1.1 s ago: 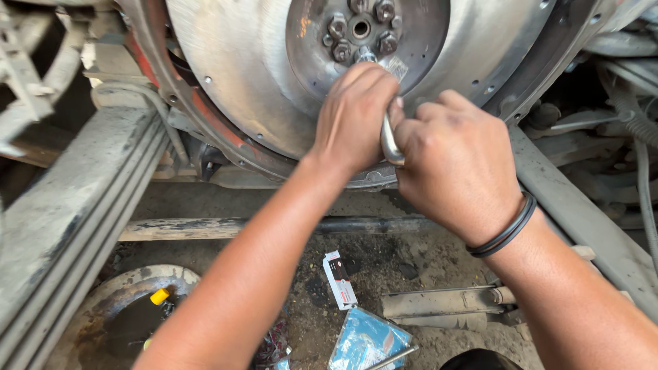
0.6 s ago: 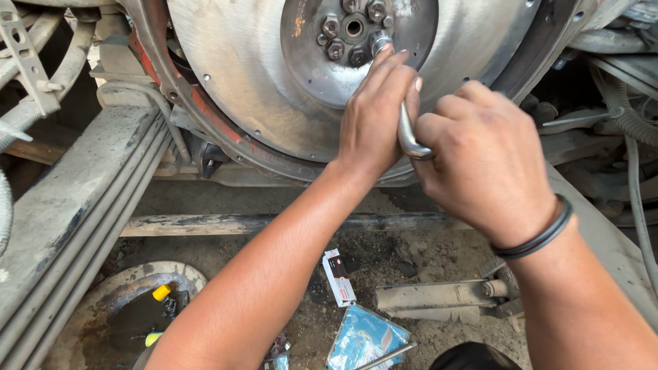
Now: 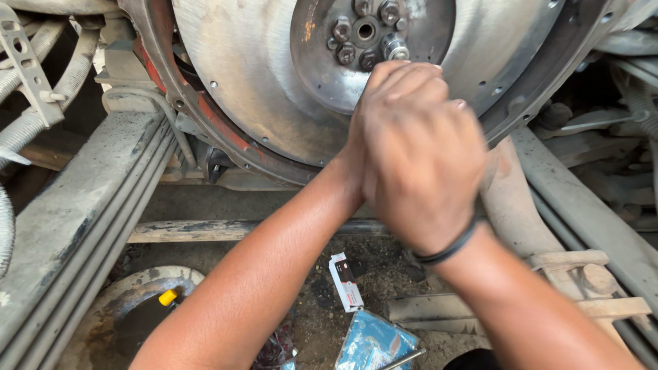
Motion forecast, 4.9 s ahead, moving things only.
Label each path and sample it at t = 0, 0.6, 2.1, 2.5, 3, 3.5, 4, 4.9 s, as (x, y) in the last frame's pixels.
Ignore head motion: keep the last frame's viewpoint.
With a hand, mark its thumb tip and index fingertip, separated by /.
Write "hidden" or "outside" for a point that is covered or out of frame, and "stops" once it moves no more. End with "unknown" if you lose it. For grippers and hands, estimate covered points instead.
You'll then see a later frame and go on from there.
chrome L-shaped socket wrench: (407, 103) (427, 118) (414, 100) (426, 95) (424, 94) (421, 94) (430, 107) (419, 91)
left hand: (454, 117)/(442, 95) (465, 97)/(438, 88) (450, 94)/(446, 81) (452, 112)/(455, 87) (448, 94)/(461, 69) (442, 102)/(435, 81) (457, 97)/(450, 86) (459, 104)/(481, 76)
right hand: (386, 120)/(385, 88) (384, 133)/(389, 93) (369, 148)/(390, 112) (450, 36)/(458, 20) (409, 59)/(409, 30) (373, 109)/(404, 64) (461, 60)/(481, 32) (365, 103)/(386, 78)

